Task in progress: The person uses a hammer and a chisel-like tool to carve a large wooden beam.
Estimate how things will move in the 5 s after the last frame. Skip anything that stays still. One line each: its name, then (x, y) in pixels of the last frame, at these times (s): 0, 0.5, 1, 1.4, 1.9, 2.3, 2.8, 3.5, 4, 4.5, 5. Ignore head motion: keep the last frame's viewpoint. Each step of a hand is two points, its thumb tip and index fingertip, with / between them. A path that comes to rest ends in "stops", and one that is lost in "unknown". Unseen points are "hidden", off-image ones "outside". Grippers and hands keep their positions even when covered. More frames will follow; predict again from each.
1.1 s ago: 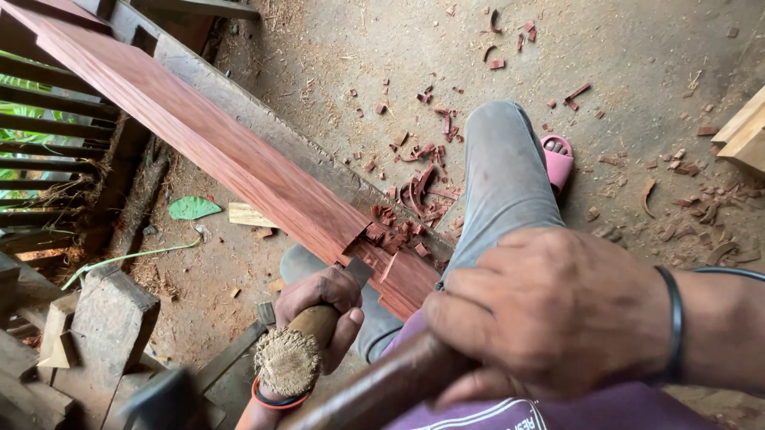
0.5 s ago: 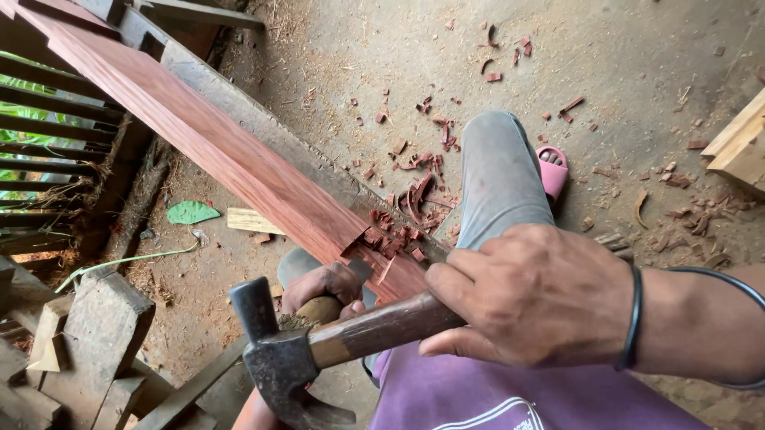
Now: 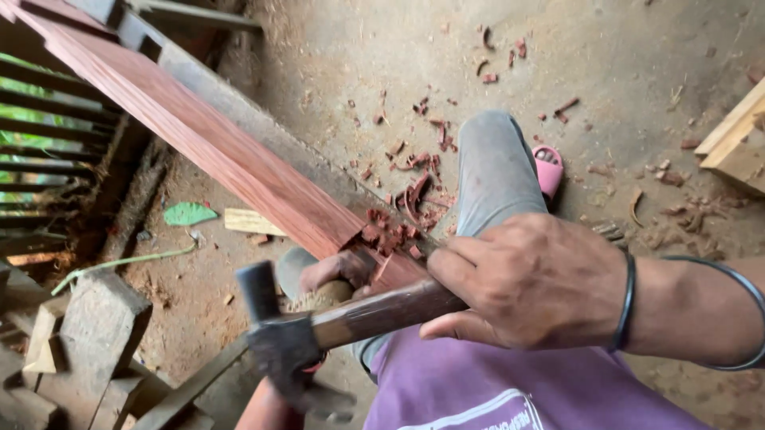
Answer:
claw hammer with wooden handle: (341, 325) (348, 316) (356, 316) (354, 314) (355, 291) (333, 309) (347, 343) (346, 346) (339, 373) (324, 369) (342, 351)
chisel with frayed wooden handle: (330, 295) (320, 295) (327, 289) (323, 287) (329, 271) (357, 267) (319, 324) (327, 320) stops
left hand: (362, 294)/(345, 293) (364, 289)/(350, 291) (371, 283)/(353, 285) (363, 280)/(350, 282) (358, 285)/(351, 273) (350, 307)/(337, 300) (352, 332)/(348, 319) (377, 312)/(356, 313) (376, 308)/(359, 311) (371, 301)/(353, 302) (371, 306)/(355, 304)
right hand: (433, 336)/(465, 277) (435, 332)/(459, 272) (445, 334)/(475, 282) (438, 339)/(471, 282) (427, 312)/(450, 264) (432, 336)/(449, 260) (451, 352)/(471, 270) (453, 359)/(484, 288) (448, 370)/(475, 290) (449, 377)/(489, 292) (448, 356)/(486, 287)

